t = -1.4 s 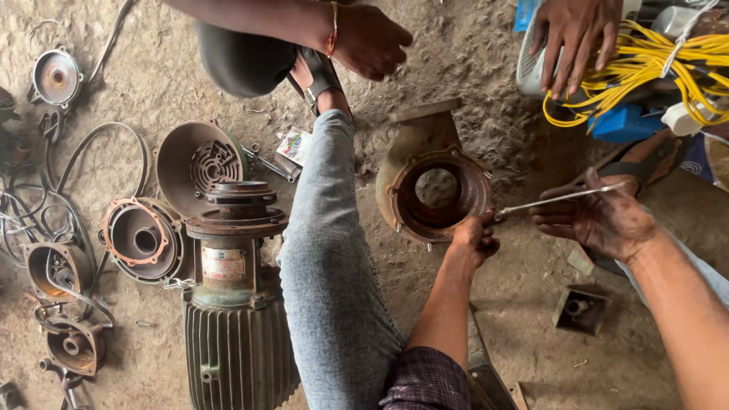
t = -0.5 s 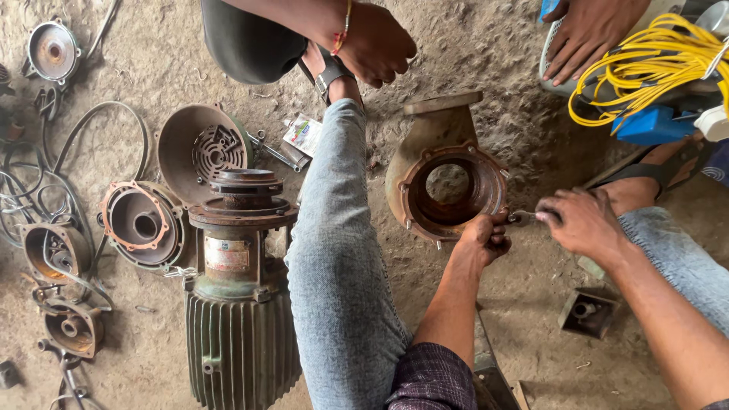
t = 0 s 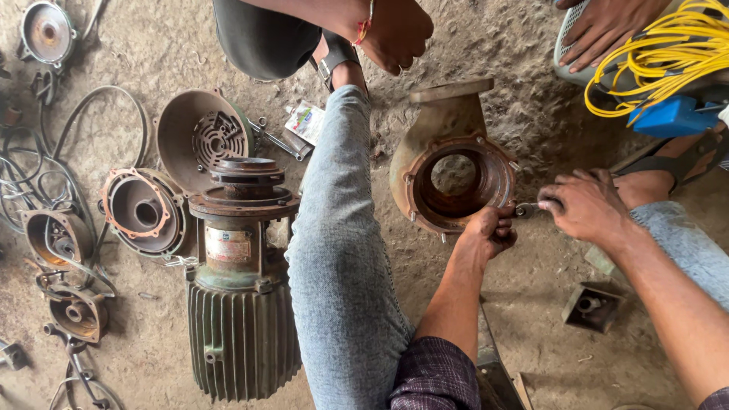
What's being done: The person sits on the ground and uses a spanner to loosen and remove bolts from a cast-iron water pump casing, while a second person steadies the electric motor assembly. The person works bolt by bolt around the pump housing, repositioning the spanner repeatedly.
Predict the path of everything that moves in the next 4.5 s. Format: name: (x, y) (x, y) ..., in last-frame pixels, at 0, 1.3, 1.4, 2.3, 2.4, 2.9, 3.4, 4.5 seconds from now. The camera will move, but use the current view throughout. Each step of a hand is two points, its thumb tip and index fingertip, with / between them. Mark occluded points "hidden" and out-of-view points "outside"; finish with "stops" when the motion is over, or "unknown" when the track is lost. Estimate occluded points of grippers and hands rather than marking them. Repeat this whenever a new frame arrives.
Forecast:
steel combination spanner: (560, 204) (624, 223) (622, 221) (592, 272) (606, 270) (637, 218) (621, 239) (641, 198)
left hand: (510, 208)/(511, 207) (558, 226)/(556, 225) (561, 227)/(561, 228) (577, 230)/(579, 229) (578, 230)/(579, 230) (575, 226)/(572, 229) (573, 222)/(571, 226) (576, 211)/(573, 218)
right hand: (543, 206)/(544, 199) (605, 228)/(603, 221) (602, 227)/(598, 217) (593, 256)/(584, 256) (603, 254)/(597, 255) (617, 224)/(614, 213) (607, 235)/(610, 229) (615, 207)/(608, 194)

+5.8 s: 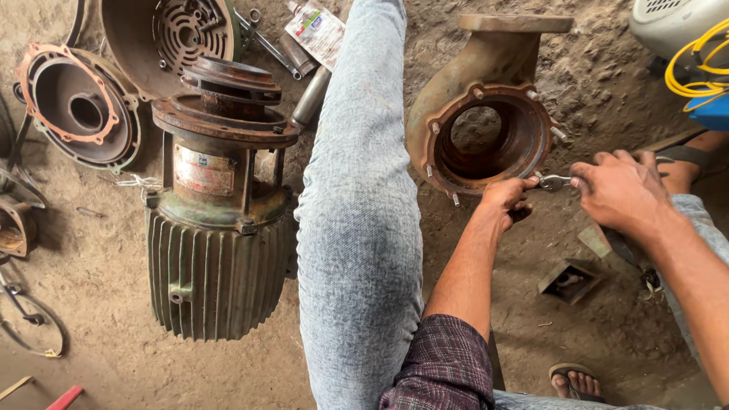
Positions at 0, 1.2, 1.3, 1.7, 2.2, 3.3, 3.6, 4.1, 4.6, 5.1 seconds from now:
steel combination spanner: (595, 179) (600, 185) (601, 181) (603, 159) (571, 239) (616, 181) (609, 183) (578, 213) (571, 212) (577, 217)
left hand: (536, 178)/(529, 187) (544, 176)/(536, 186) (545, 176)/(537, 186) (546, 174)/(538, 185) (551, 173)/(543, 181) (556, 178)/(548, 191) (551, 184)/(543, 195) (547, 184)/(541, 193) (543, 181)/(537, 190) (538, 181)/(533, 190)
right hand: (575, 185)/(574, 172) (583, 189)/(583, 182) (583, 188)/(581, 177) (581, 175)/(573, 162) (566, 211)/(559, 214) (597, 189)/(601, 176) (583, 192)/(585, 180) (562, 204)/(558, 215) (566, 193)/(564, 205) (548, 207)/(551, 209)

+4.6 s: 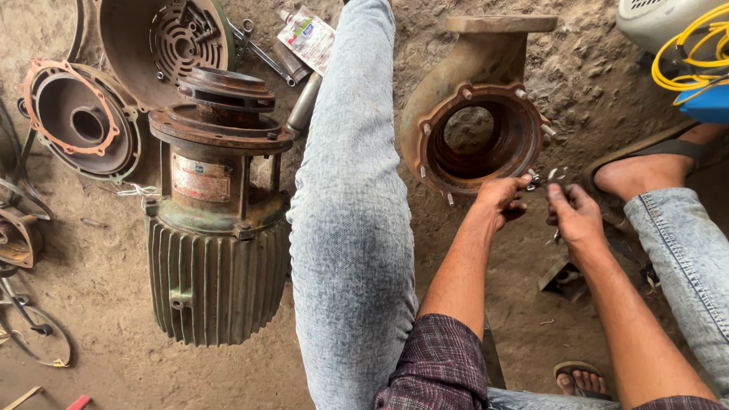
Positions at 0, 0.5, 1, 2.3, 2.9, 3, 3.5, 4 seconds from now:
steel combination spanner: (557, 205) (564, 210) (496, 201) (554, 170) (546, 171) (547, 170) (553, 167) (563, 170)
left hand: (528, 176)/(523, 185) (524, 176)/(520, 185) (518, 165)/(509, 179) (537, 159)/(537, 163) (531, 164)/(534, 165) (531, 162)/(532, 165) (531, 163)/(533, 165) (536, 157)/(533, 168)
right hand: (551, 187)/(550, 199) (536, 202)/(539, 203) (486, 203)/(495, 201) (537, 173)/(553, 166) (541, 176)/(550, 166) (540, 176)/(552, 166) (540, 162)/(550, 172) (546, 169)/(562, 173)

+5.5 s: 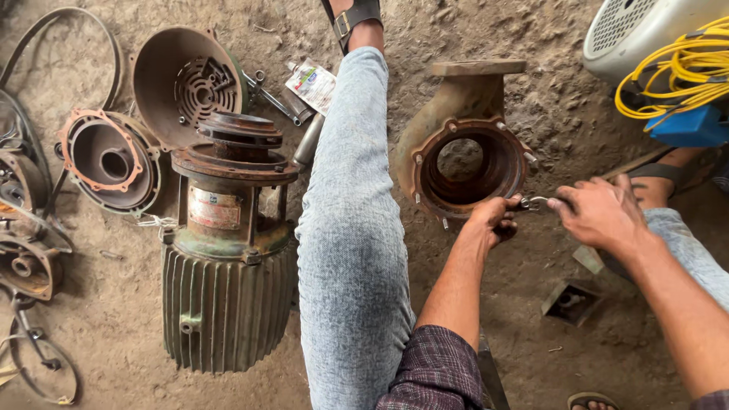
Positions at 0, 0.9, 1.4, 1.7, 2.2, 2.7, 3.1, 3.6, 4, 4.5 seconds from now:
steel combination spanner: (572, 203) (565, 198) (557, 213) (534, 227) (572, 203) (581, 179) (575, 179) (571, 213) (550, 235) (582, 194)
left hand: (520, 195)/(518, 201) (519, 194)/(516, 199) (524, 191)/(520, 198) (527, 192)/(523, 199) (527, 199)/(525, 199) (528, 201)/(528, 202) (526, 203)/(528, 205) (530, 199)/(531, 202) stops
right hand: (553, 206)/(561, 198) (540, 201)/(548, 196) (539, 204)/(551, 207) (537, 207)/(526, 218) (552, 203)/(567, 197) (552, 199)/(557, 183) (552, 199)/(551, 184) (550, 204)/(562, 212) (550, 215)/(540, 222) (563, 201)/(568, 190)

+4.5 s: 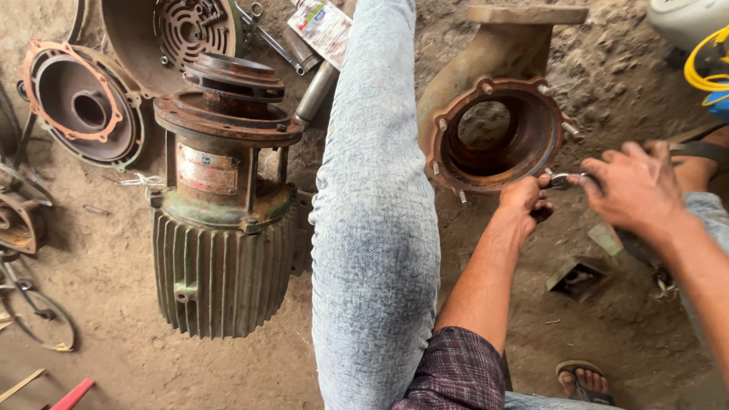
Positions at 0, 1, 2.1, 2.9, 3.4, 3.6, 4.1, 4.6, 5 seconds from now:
steel combination spanner: (604, 177) (558, 218) (608, 168) (551, 214) (595, 192) (600, 187) (584, 195) (571, 205) (557, 209)
right hand: (581, 183)/(589, 171) (565, 188)/(551, 192) (583, 179)/(586, 168) (559, 190)/(540, 197) (576, 188)/(590, 195) (575, 187)/(588, 185) (564, 184)/(573, 201) (559, 187)/(558, 209) (556, 186)/(543, 193)

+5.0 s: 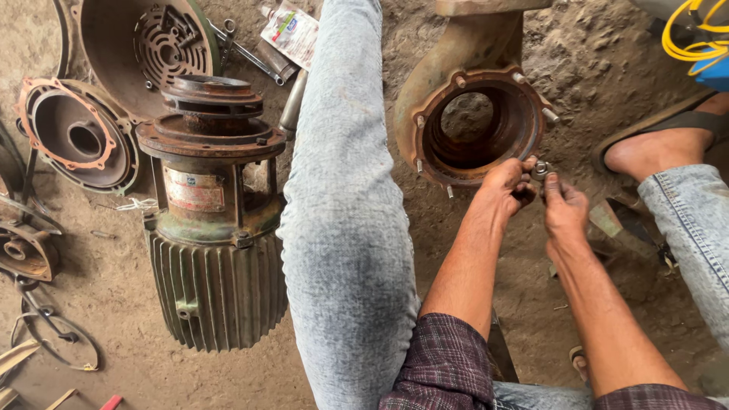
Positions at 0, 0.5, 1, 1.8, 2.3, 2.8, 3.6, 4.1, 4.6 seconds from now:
steel combination spanner: (555, 197) (537, 203) (596, 159) (588, 172) (545, 203) (591, 162) (591, 146) (593, 165) (578, 163)
left hand: (533, 161)/(535, 160) (538, 156)/(542, 162) (539, 157)/(542, 161) (542, 157)/(541, 166) (534, 158)/(532, 174) (533, 161)/(534, 175) (535, 169)/(540, 170) (533, 166)/(533, 166) (536, 152)/(537, 160)
right hand: (552, 174)/(540, 182) (550, 174)/(529, 186) (572, 167)/(589, 157) (558, 163)/(580, 181) (549, 172)/(536, 185) (555, 174)/(574, 158) (552, 176)/(568, 155) (548, 171)/(569, 171) (541, 161)/(562, 161)

